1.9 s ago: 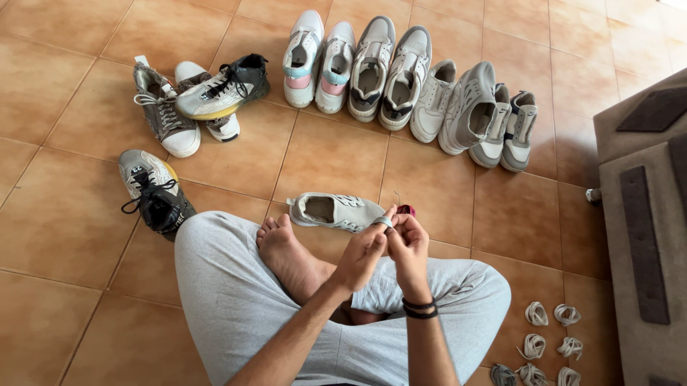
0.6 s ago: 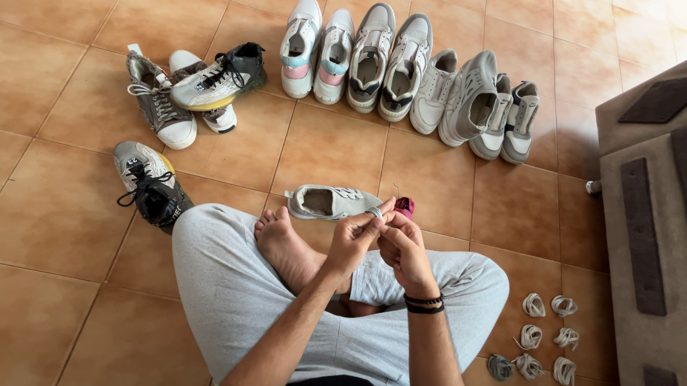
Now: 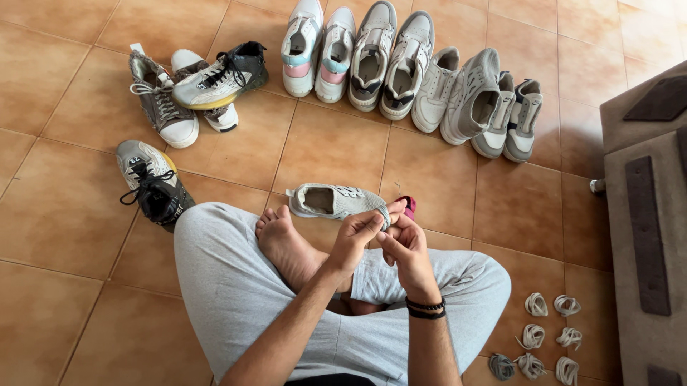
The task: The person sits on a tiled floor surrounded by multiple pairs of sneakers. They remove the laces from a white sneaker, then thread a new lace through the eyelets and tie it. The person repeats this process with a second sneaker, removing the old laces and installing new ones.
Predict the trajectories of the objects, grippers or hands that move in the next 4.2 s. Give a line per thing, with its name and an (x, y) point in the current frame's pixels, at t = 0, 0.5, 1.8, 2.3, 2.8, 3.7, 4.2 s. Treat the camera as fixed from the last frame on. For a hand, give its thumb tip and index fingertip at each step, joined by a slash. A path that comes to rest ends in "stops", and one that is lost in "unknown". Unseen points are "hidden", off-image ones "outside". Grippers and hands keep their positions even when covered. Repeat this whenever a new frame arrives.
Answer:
left hand: (380, 214)/(399, 214) (382, 223)/(399, 206) (383, 227)/(391, 203) (390, 229)/(398, 217) (394, 232)/(402, 231) (381, 215)/(377, 231) (381, 213)/(380, 230)
right hand: (381, 232)/(379, 224) (389, 221)/(385, 224) (387, 222)/(392, 219) (390, 219)/(393, 217) (402, 213)/(403, 209) (387, 238)/(390, 235) (390, 234)/(389, 222)

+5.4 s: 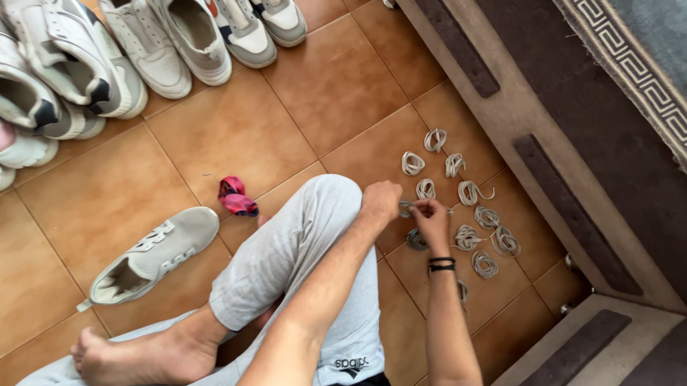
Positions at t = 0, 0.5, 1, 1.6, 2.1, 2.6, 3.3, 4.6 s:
gray shoelace: (407, 208) (395, 213) (384, 222) (366, 236) (366, 236) (366, 236) hidden hidden
gray knit sneaker: (153, 255) (153, 255) (153, 255) (131, 269) (123, 267) (127, 260) (167, 178) (123, 26)
left hand: (392, 207)/(393, 200) (391, 182)/(400, 172) (243, 222)/(247, 212) (137, 299)/(122, 292) (102, 298)/(108, 284) (83, 296)/(82, 286) (180, 228)/(175, 206) (171, 91)/(133, 75)
right hand: (411, 207)/(413, 204) (403, 210)/(407, 200) (354, 193)/(351, 190) (178, 266)/(133, 237) (185, 275)/(157, 232) (184, 245)/(193, 223) (155, 106)/(159, 87) (185, 66)/(189, 66)

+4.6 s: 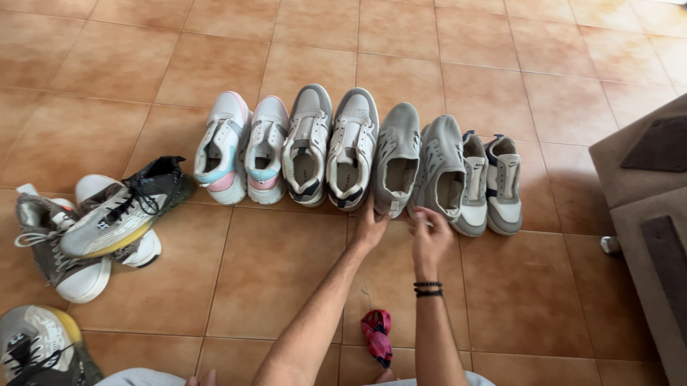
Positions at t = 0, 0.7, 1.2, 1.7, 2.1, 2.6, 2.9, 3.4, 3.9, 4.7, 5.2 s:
gray knit sneaker: (440, 168) (435, 167) (422, 176) stops
black and white sneaker with yellow sole: (43, 348) (43, 348) (43, 348) (43, 348) (52, 340) (24, 307) (18, 314) stops
black and white sneaker with yellow sole: (127, 210) (127, 210) (127, 210) (127, 210) (127, 210) (127, 210) (127, 210) (127, 210) (127, 210) (118, 186) (54, 211)
brown canvas sneaker with white toe cap: (59, 247) (59, 247) (59, 247) (59, 247) (59, 247) (59, 247) (44, 258) (91, 257) (171, 292) (169, 307) (173, 311)
left hand: (391, 212)/(372, 186) (394, 208)/(376, 182) (351, 264)/(347, 245) (86, 321)/(86, 311) (86, 367)/outside (58, 330)/outside (97, 295)/(57, 277) (139, 292)/(99, 268) (168, 302)/(161, 292) (139, 294)/(91, 282) (141, 287)/(97, 274)
right hand: (424, 212)/(424, 210) (445, 196)/(454, 184) (402, 263)/(405, 257) (189, 314)/(189, 301) (133, 298)/(121, 275) (123, 309)/(85, 289) (146, 315)/(126, 297) (170, 311)/(156, 289) (183, 267)/(188, 242) (142, 190)/(150, 195) (93, 211)/(93, 209)

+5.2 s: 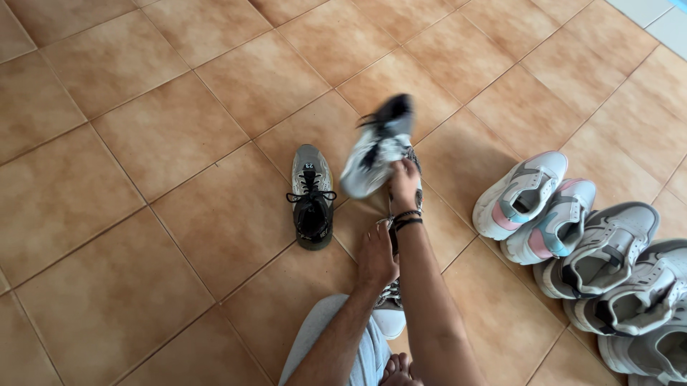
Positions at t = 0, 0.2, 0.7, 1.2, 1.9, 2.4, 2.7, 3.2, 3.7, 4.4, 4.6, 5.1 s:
black and white sneaker with yellow sole: (377, 147) (361, 161) stops
brown canvas sneaker with white toe cap: (389, 283) (388, 284) (409, 292) (472, 373) outside outside outside outside outside outside outside outside
left hand: (398, 253)/(384, 220) (397, 253)/(383, 220) (407, 283)/(407, 244) (451, 364)/(466, 339) outside/(498, 383) outside outside outside/(501, 385) outside/(495, 380) outside/(498, 385) outside/(495, 382) outside/(499, 385)
right hand: (393, 164)/(391, 162) (380, 180)/(380, 167) (403, 323)/(434, 300) outside outside outside outside outside outside outside outside outside

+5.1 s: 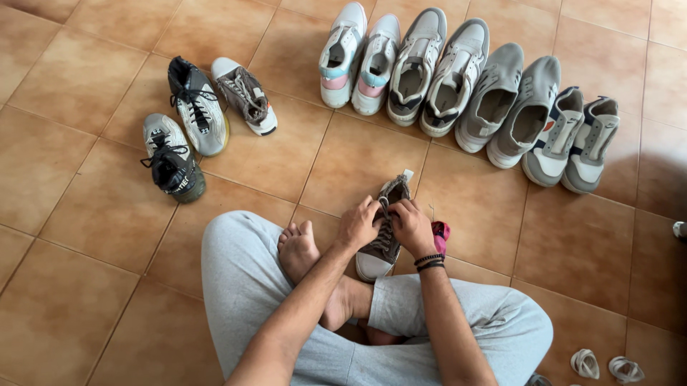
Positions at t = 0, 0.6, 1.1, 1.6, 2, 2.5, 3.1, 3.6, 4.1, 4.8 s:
right hand: (394, 215)/(391, 210) (393, 222)/(391, 214) (392, 219)/(397, 215) (394, 220)/(396, 215) (400, 221)/(395, 215) (394, 223)/(398, 218) (395, 229)/(398, 223) (395, 228)/(396, 223) (400, 225)/(398, 217) (397, 225)/(401, 223)

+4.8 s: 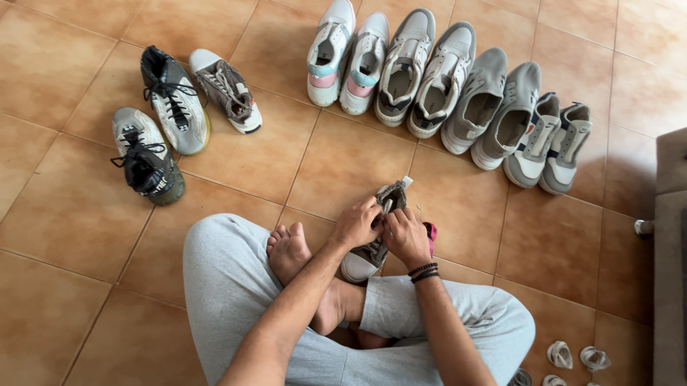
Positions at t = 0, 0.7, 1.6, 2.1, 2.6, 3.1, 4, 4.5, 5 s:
left hand: (381, 223)/(376, 216) (378, 226)/(372, 218) (369, 214)/(366, 210) (373, 225)/(371, 218) (379, 227)/(375, 219) (380, 230)/(376, 220) (379, 228)/(375, 223) (380, 231)/(377, 220) (379, 224)/(376, 220)

